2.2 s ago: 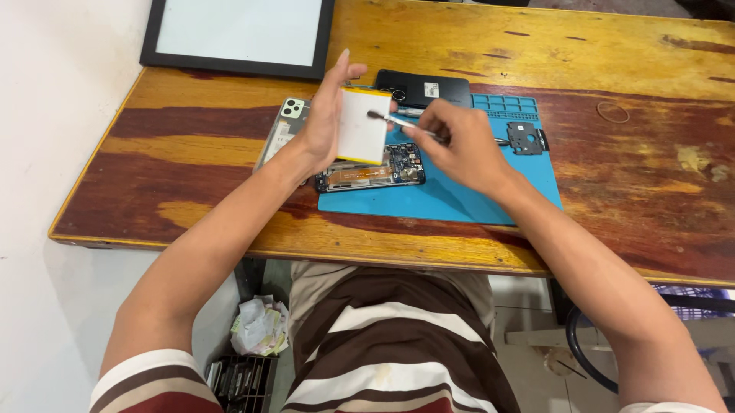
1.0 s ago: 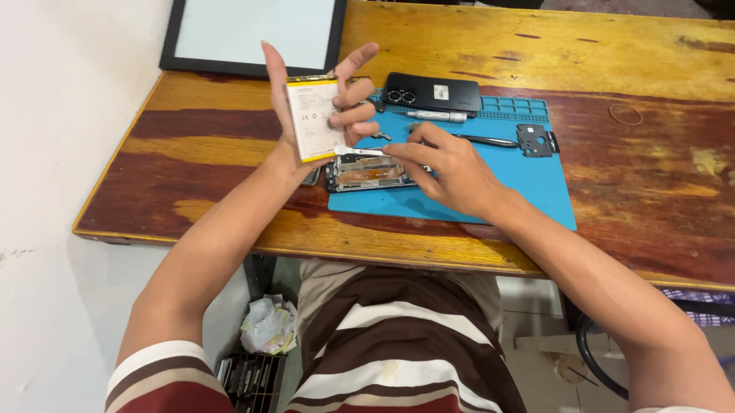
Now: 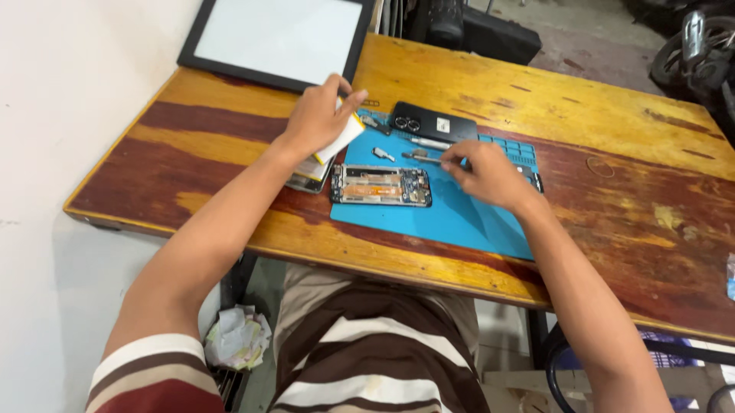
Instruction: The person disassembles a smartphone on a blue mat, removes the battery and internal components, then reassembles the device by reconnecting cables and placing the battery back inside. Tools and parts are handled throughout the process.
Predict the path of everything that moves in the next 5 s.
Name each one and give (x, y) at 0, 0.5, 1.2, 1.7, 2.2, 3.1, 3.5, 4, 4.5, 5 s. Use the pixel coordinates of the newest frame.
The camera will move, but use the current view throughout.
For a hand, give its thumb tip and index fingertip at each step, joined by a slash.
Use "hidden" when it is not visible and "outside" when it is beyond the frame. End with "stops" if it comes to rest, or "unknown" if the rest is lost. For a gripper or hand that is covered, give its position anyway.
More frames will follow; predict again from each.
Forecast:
white battery with yellow edges: (339, 135) (362, 149) (369, 168) (460, 128) (486, 133) (472, 183) (472, 193) stops
thin silver brush tool: (436, 161) (441, 166) (458, 163) (458, 163) (458, 163) (458, 163) (458, 163) (458, 163) (458, 163) hidden
phone chassis with orange flex cable: (381, 186) (381, 186) (381, 186) (381, 186) (399, 182) (377, 85) (399, 147) (417, 189) (439, 239) (445, 245)
blue phone motherboard: (416, 187) (416, 187) (416, 187) (416, 187) (433, 178) hidden hidden (355, 132) (388, 169) (426, 156)
left hand: (365, 95)/(347, 95) (391, 108)/(384, 104) (383, 98)/(408, 150) (391, 182)/(389, 146) (387, 200)/(394, 164) (355, 76)/(390, 90) (402, 158)/(403, 139) (401, 212)/(422, 166) (413, 259)/(452, 219) (419, 262)/(452, 226)
right hand: (443, 167)/(441, 160) (449, 171)/(450, 166) (395, 188)/(398, 139) (474, 118)/(491, 108) (490, 113)/(500, 102) (456, 160)/(450, 155) (450, 173)/(457, 166) (457, 178)/(450, 168) (438, 145)/(424, 141) (435, 155)/(428, 133)

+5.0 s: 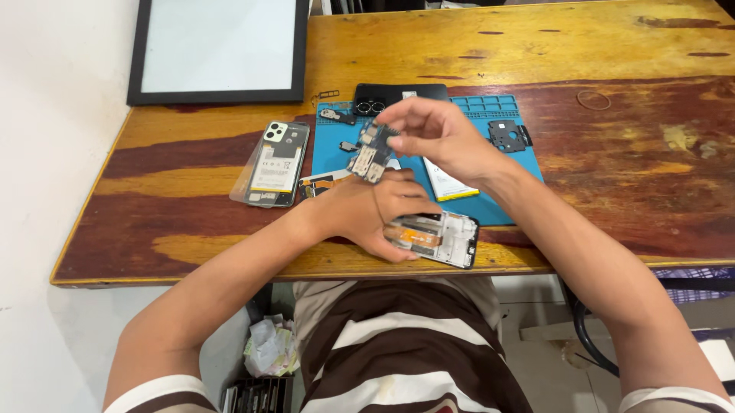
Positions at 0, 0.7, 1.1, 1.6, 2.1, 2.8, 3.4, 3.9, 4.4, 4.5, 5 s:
phone chassis with orange flex cable: (425, 236) (393, 182) (381, 183) (368, 181) (363, 170) (357, 154) (353, 154) (370, 169) (360, 167) stops
blue phone motherboard: (372, 151) (419, 138) (428, 143) (417, 148) (414, 131) (403, 125) (400, 123) (397, 136) (384, 135) (381, 134) (376, 128)
left hand: (404, 258)/(432, 211) (393, 210)/(394, 148) (389, 166)/(382, 154) (392, 161)/(377, 152) (383, 140)/(370, 148) (361, 119)/(359, 127) (365, 130)/(361, 122) (385, 148)/(381, 139) (373, 147)/(366, 143) (371, 145)/(363, 146) (373, 143)/(355, 152)
right hand: (393, 143)/(379, 120) (424, 121)/(433, 117) (431, 127)/(441, 124) (415, 122)/(415, 127) (416, 111)/(408, 96) (429, 115)/(422, 104) (406, 114)/(402, 93) (404, 120)/(397, 109) (387, 161)/(384, 128) (384, 161)/(382, 128) (384, 150)/(383, 124)

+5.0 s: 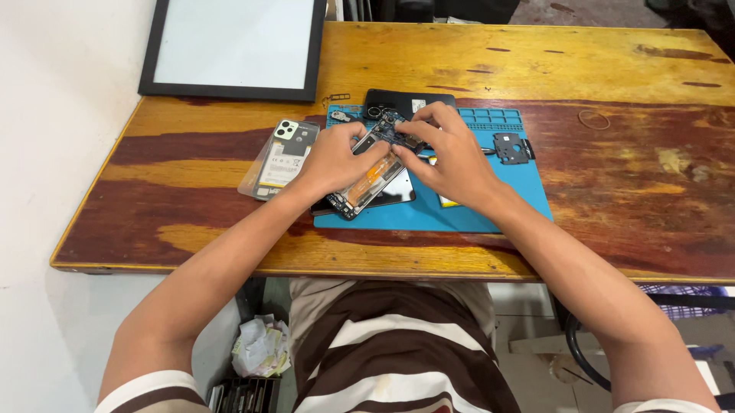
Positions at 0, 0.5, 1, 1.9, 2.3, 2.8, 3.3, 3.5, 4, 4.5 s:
phone chassis with orange flex cable: (369, 170) (368, 167) (368, 166) (370, 161) (371, 159) (372, 158) (371, 157) (373, 151) (383, 151) (382, 153)
blue phone motherboard: (394, 131) (391, 130) (391, 127) (394, 124) (395, 122) (395, 121) (395, 119) stops
left hand: (386, 146)/(367, 154) (387, 144)/(367, 147) (385, 144)/(370, 144) (387, 139)/(372, 144) (386, 138)/(371, 143) (383, 137)/(370, 142) (377, 120)/(368, 140) (377, 120)/(364, 140) (392, 140)/(385, 125) (392, 142)/(384, 126)
right hand: (397, 153)/(398, 128) (397, 150)/(399, 127) (395, 150)/(399, 124) (399, 147)/(401, 122) (397, 149)/(402, 129) (399, 146)/(403, 126) (400, 144)/(400, 122) (399, 141)/(411, 91) (409, 127)/(412, 126) (403, 131)/(407, 122)

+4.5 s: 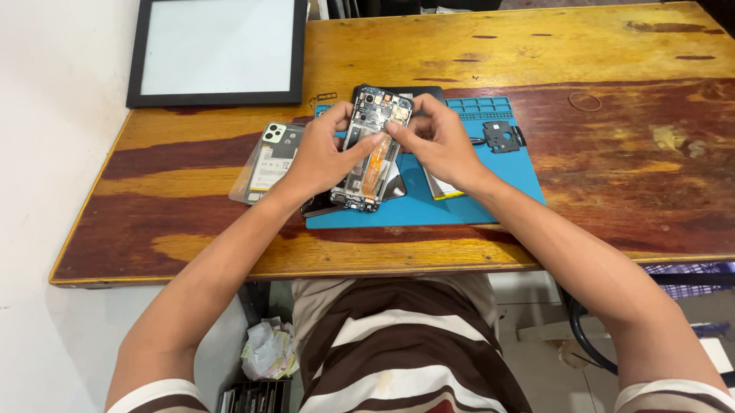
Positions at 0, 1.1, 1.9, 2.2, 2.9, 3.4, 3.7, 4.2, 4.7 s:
left hand: (381, 138)/(372, 122) (366, 118)/(357, 133) (378, 135)/(362, 129) (379, 143)/(364, 127) (379, 143)/(364, 123) (379, 142)/(362, 126) (379, 140)/(367, 121) (380, 141)/(367, 127) (379, 139)/(365, 128)

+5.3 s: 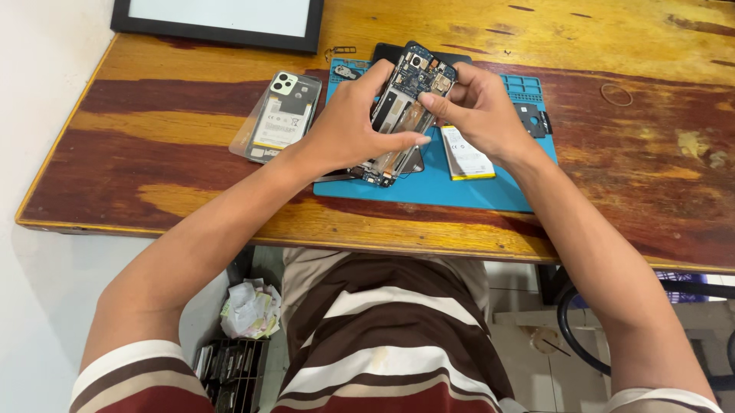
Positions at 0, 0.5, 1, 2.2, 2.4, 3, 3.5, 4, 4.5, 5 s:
phone chassis with orange flex cable: (402, 115) (403, 113) (406, 115) (385, 117) (385, 119) (376, 124) (378, 125) (379, 126) (376, 125) (376, 118)
blue phone motherboard: (424, 72) (421, 70) (425, 73) (398, 71) (398, 74) (384, 79) (387, 80) (388, 81) (384, 78) (383, 73)
left hand: (426, 142)/(403, 92) (421, 132)/(402, 82) (422, 130)/(410, 81) (396, 85)/(379, 64) (398, 85)/(382, 64) (411, 105)/(391, 80) (414, 105)/(391, 76) (410, 108)/(391, 78) (410, 109)/(387, 72) (412, 101)/(389, 69)
right hand: (424, 100)/(422, 86) (422, 95)/(428, 91) (423, 96)/(424, 92) (426, 110)/(412, 94) (422, 110)/(410, 94) (411, 118)/(409, 100) (413, 119)/(408, 104) (416, 117)/(410, 107) (412, 122)/(411, 105) (412, 126)/(411, 97)

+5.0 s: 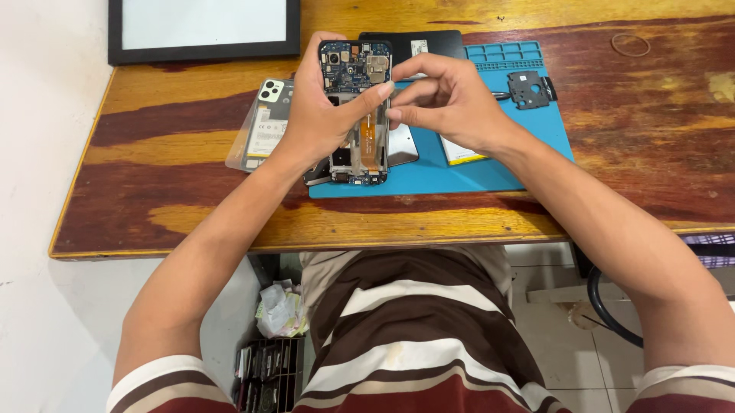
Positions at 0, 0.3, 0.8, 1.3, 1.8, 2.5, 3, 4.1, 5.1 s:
phone chassis with orange flex cable: (357, 112) (358, 114) (360, 114) (360, 112) (348, 103) (333, 89) (332, 87) (336, 89) (344, 93)
blue phone motherboard: (356, 65) (358, 68) (361, 66) (359, 65) (343, 55) (316, 42) (315, 39) (323, 40) (334, 44)
left hand: (390, 89)/(362, 60) (395, 94)/(362, 58) (393, 95)/(362, 54) (393, 92)/(364, 60) (377, 74)/(346, 45) (351, 49)/(321, 38) (351, 48)/(319, 32) (363, 60)/(326, 28) (377, 75)/(328, 27)
right hand: (397, 114)/(392, 84) (395, 116)/(393, 89) (400, 108)/(395, 86) (396, 117)/(388, 92) (392, 147)/(383, 132) (389, 143)/(377, 133) (389, 138)/(379, 139) (395, 143)/(385, 140) (393, 146)/(390, 147)

